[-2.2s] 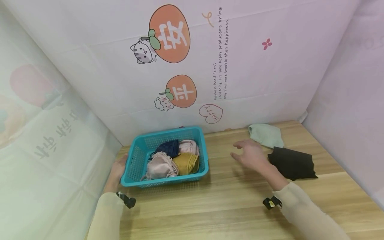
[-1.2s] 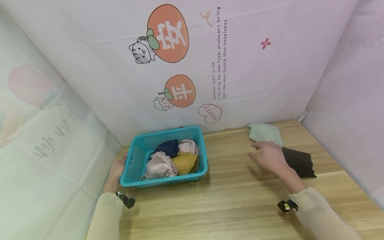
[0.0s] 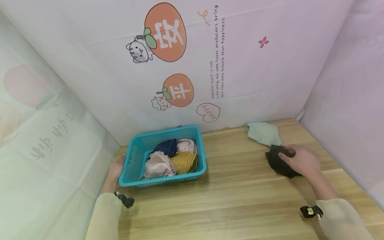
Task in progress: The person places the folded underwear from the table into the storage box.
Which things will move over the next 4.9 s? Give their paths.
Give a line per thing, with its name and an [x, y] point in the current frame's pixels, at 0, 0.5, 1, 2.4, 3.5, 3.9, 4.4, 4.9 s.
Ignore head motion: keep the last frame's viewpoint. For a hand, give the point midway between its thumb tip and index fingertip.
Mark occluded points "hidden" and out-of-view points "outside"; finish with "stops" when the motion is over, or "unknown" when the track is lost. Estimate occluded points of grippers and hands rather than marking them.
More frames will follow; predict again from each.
black folded underwear: [284, 161] [284, 162] [286, 160] [278, 161] [256, 152] [245, 148] [233, 145] [222, 142]
right hand: [286, 151] [291, 155] [293, 160] [289, 163] [266, 155] [257, 152] [246, 149] [235, 146]

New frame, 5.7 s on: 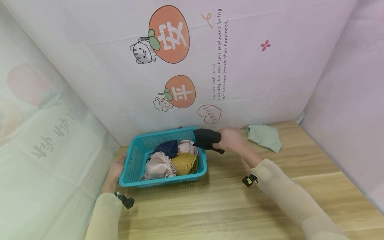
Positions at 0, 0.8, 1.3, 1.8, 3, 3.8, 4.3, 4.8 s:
black folded underwear: [208, 139] [194, 139] [185, 139] [174, 138] [156, 142] [145, 144] [149, 153] [150, 151]
right hand: [220, 143] [207, 141] [198, 141] [188, 141] [167, 142] [155, 142] [153, 142] [159, 143]

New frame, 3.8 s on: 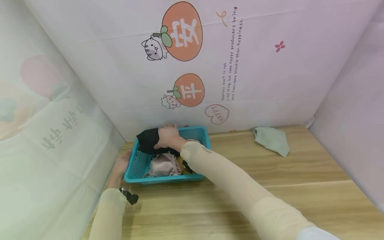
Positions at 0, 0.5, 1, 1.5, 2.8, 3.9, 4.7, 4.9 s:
black folded underwear: [151, 141] [155, 150] stops
right hand: [161, 140] [160, 140] [165, 141] [175, 142] [194, 135] [212, 133] [231, 133] [237, 132]

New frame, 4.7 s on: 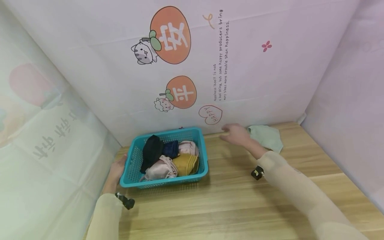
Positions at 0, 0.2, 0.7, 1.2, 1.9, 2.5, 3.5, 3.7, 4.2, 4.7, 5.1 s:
mint green folded underwear: [267, 137] [267, 137] [267, 137] [267, 137] [267, 137] [264, 137] [262, 137] [259, 138] [256, 140] [252, 141] [247, 139]
right hand: [225, 132] [230, 131] [241, 130] [255, 130] [266, 132] [270, 134] [271, 141] [270, 142] [267, 144] [262, 144] [257, 142]

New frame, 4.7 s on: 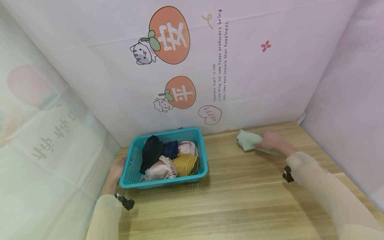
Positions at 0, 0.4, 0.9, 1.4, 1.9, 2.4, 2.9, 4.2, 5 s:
mint green folded underwear: [251, 141] [246, 139] [239, 137] [230, 136] [221, 136] [211, 139] [198, 143] [170, 154] [154, 159]
right hand: [262, 144] [257, 142] [250, 141] [242, 140] [233, 141] [224, 143] [212, 146] [186, 155] [170, 160]

